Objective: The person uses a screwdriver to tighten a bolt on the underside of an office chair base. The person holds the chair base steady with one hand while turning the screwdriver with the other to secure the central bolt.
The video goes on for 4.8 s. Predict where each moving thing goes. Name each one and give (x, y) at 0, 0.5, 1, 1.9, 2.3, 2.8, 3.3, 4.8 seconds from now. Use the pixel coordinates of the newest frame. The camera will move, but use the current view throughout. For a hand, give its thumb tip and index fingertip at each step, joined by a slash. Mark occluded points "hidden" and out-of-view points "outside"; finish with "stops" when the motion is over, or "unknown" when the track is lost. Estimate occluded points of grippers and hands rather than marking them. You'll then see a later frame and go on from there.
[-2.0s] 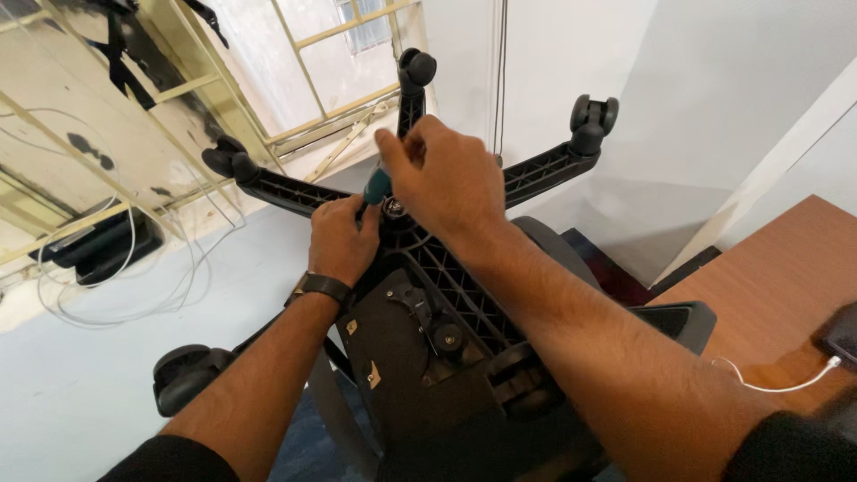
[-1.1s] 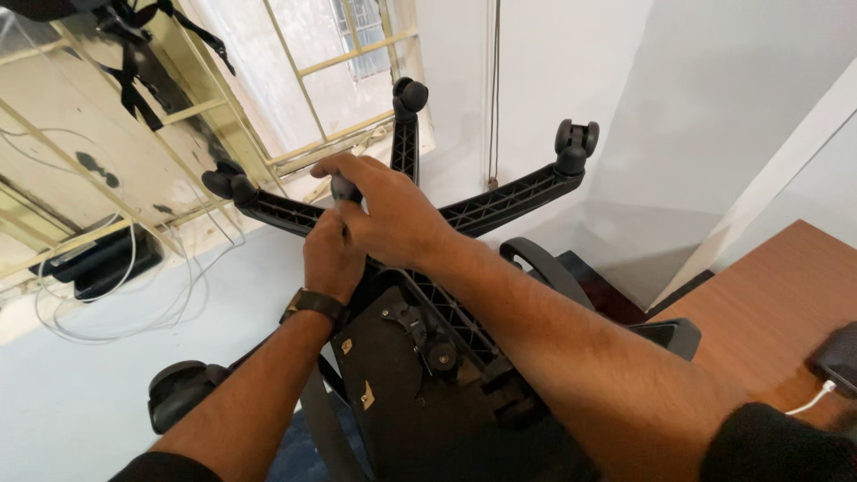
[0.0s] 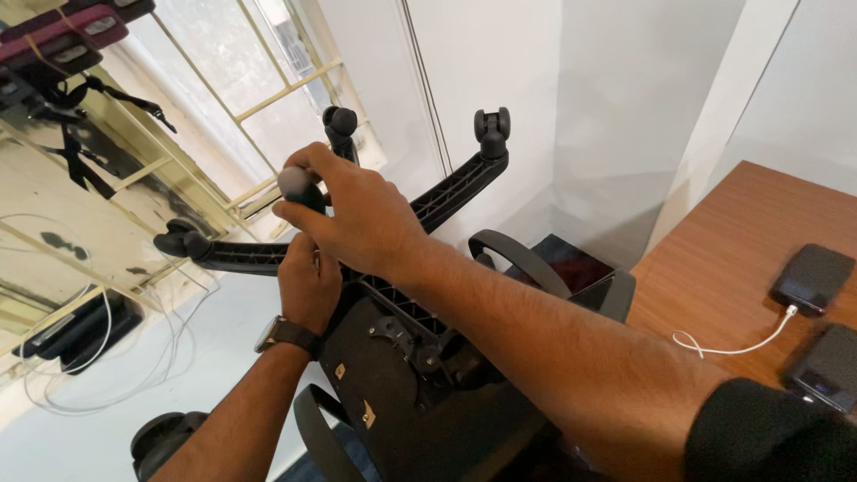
teal and grey screwdriver: (305, 201) (324, 224) (313, 234) (310, 230) (314, 227) (307, 227) (308, 230) (322, 233)
left hand: (332, 240)/(331, 242) (358, 262)/(335, 248) (338, 258)/(326, 255) (336, 251)/(329, 244) (336, 252)/(331, 245) (337, 250)/(329, 246) (335, 249)/(327, 236) (342, 252)/(330, 253)
right hand: (276, 207)/(290, 170) (303, 225)/(314, 193) (292, 239)/(316, 211) (282, 228)/(299, 200) (290, 231)/(269, 187) (276, 226)/(309, 209) (280, 226)/(297, 204) (328, 180)/(370, 216)

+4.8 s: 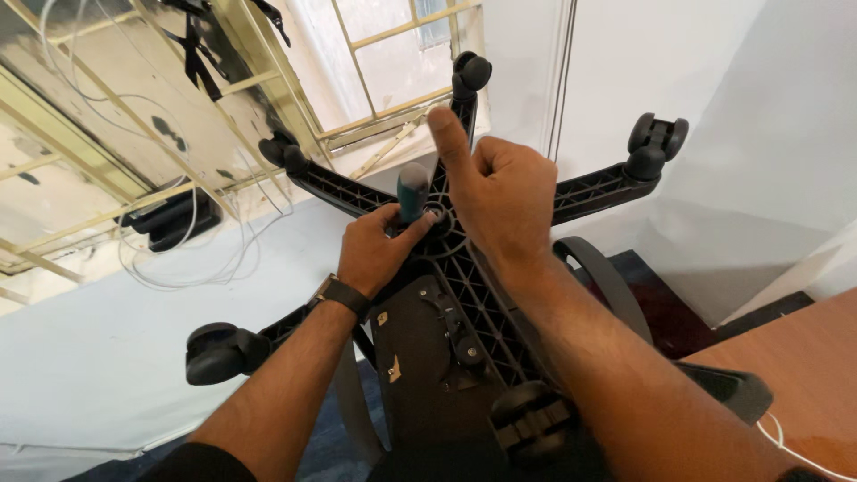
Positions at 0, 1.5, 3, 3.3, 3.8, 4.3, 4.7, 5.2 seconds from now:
teal and grey screwdriver: (411, 198) (506, 101) (439, 178) (425, 176) (433, 183) (414, 170) (418, 166) (409, 173)
left hand: (428, 225)/(412, 221) (431, 233)/(401, 200) (454, 207)/(438, 195) (446, 197)/(434, 194) (448, 204)/(434, 204) (441, 199)/(425, 193) (437, 204)/(422, 187) (436, 200)/(424, 196)
right hand: (447, 148)/(476, 199) (499, 72)/(530, 72) (422, 156)/(439, 143) (425, 172)/(457, 175) (413, 120)/(434, 110) (390, 168)/(414, 101) (371, 135)/(408, 83) (382, 161)/(415, 142)

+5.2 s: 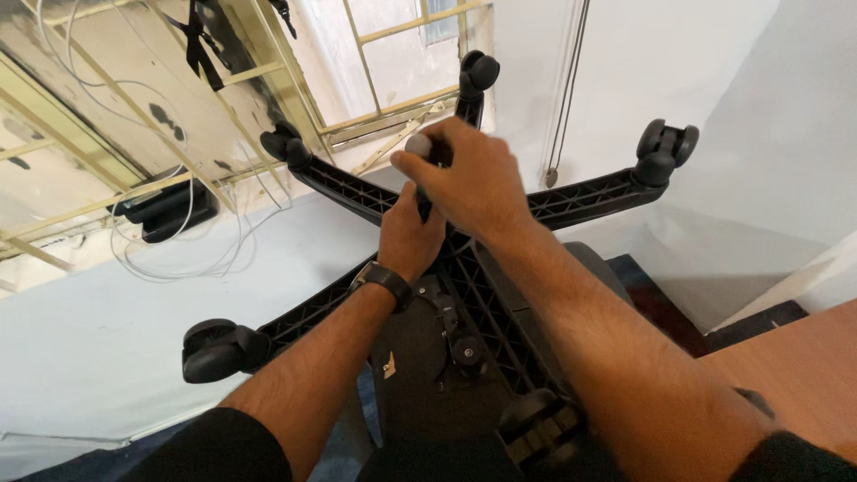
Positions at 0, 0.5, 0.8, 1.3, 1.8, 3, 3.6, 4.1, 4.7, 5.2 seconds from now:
teal and grey screwdriver: (420, 167) (431, 165) (409, 165) (370, 177) (350, 181) (365, 185) (360, 184) (363, 217) (356, 183) (368, 188)
left hand: (445, 196)/(433, 191) (444, 201)/(433, 192) (431, 198)/(421, 184) (379, 206)/(350, 189) (364, 211)/(357, 200) (367, 199)/(362, 189) (366, 207)/(330, 188) (386, 205)/(370, 182) (381, 194)/(357, 175) (371, 190)/(362, 191)
right hand: (396, 155)/(428, 137) (399, 162)/(450, 133) (395, 178)/(397, 129) (357, 177)/(385, 155) (344, 186)/(329, 144) (359, 164)/(396, 173) (348, 185)/(353, 153) (345, 184)/(370, 196) (334, 187)/(358, 152) (360, 201)/(390, 198)

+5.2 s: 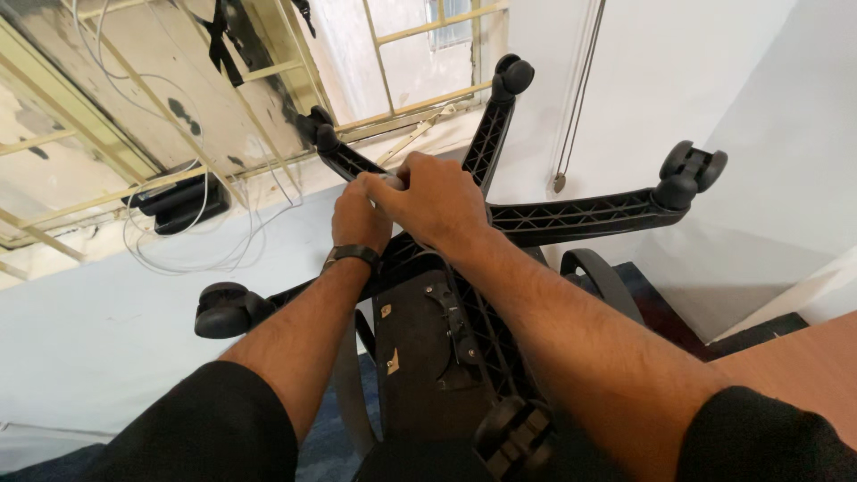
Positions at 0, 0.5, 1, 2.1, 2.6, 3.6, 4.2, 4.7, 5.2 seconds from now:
teal and grey screwdriver: (390, 183) (384, 162) (411, 175) (428, 187) (408, 187) (435, 193) (419, 192) (417, 194) (411, 192)
left hand: (392, 186)/(382, 186) (416, 202)/(404, 197) (421, 205)/(413, 210) (427, 200)/(423, 192) (434, 219)/(431, 208) (444, 218)/(432, 209) (435, 215)/(431, 194) (439, 228)/(429, 224) (440, 215)/(435, 207)
right hand: (383, 194)/(411, 193) (368, 171)/(384, 142) (393, 178)/(427, 171) (406, 141)/(436, 137) (382, 158)/(408, 185) (414, 202)/(458, 191) (392, 197)/(413, 164) (382, 201)/(404, 175) (396, 198)/(402, 152)

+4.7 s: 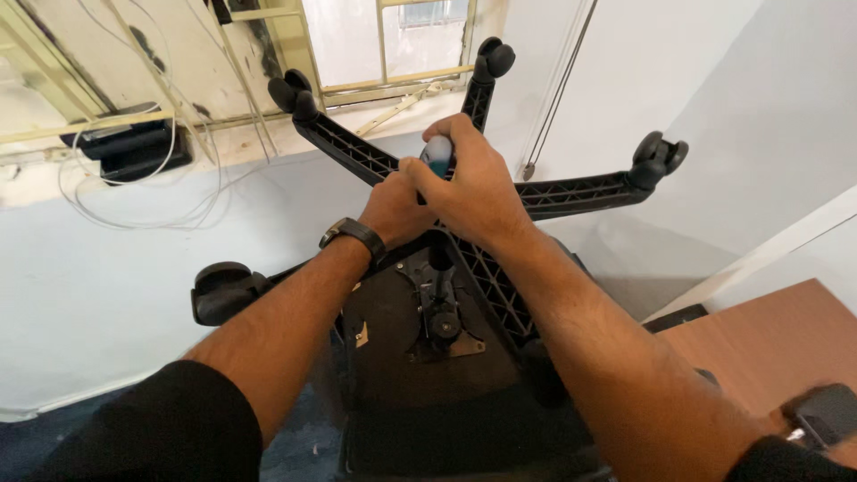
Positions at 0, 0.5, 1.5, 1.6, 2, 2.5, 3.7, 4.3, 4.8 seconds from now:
teal and grey screwdriver: (435, 161) (432, 158) (422, 165) (416, 161) (422, 162) (413, 165) (436, 167) (443, 170) (426, 173)
left hand: (447, 198)/(434, 193) (451, 184)/(444, 176) (444, 191)/(435, 190) (441, 190)/(436, 181) (440, 191)/(434, 187) (434, 191)/(429, 192) (421, 196)/(422, 181) (432, 207)/(427, 184) (418, 201)/(416, 193)
right hand: (411, 164)/(432, 139) (434, 162)/(437, 115) (416, 167)/(425, 115) (416, 173)/(431, 146) (413, 171)/(446, 141) (412, 185)/(409, 138) (422, 175)/(426, 147) (423, 163)/(447, 152) (412, 178)/(426, 136)

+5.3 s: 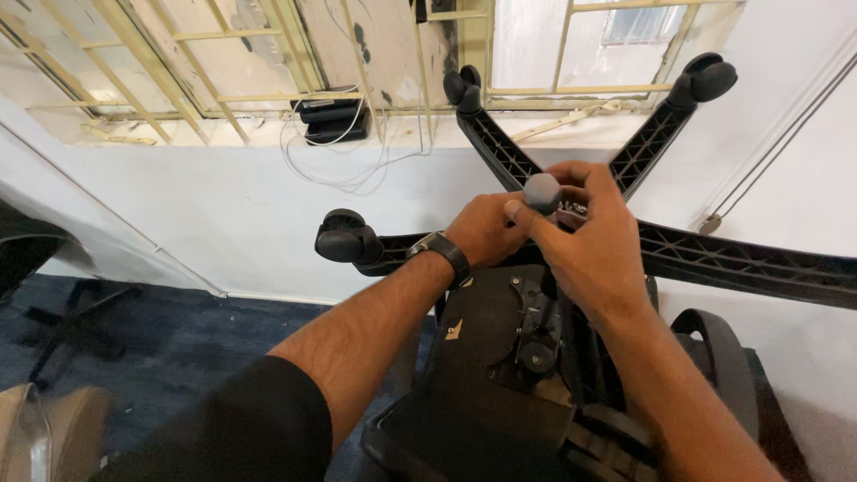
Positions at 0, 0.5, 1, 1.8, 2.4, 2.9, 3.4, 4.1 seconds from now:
teal and grey screwdriver: (541, 198) (553, 208) (567, 199) (561, 187) (527, 140) (510, 150) stops
left hand: (535, 220)/(540, 211) (555, 232)/(557, 211) (544, 217)/(540, 214) (566, 214)/(556, 208) (522, 188)/(519, 161) (519, 187)/(512, 171) (518, 184)/(513, 177) (510, 188)/(508, 184)
right hand: (518, 212)/(552, 179) (526, 232)/(549, 171) (548, 204)/(571, 178) (556, 209)/(594, 180) (515, 149)/(535, 109) (486, 167)/(517, 124) (511, 164)/(525, 136) (509, 166)/(524, 138)

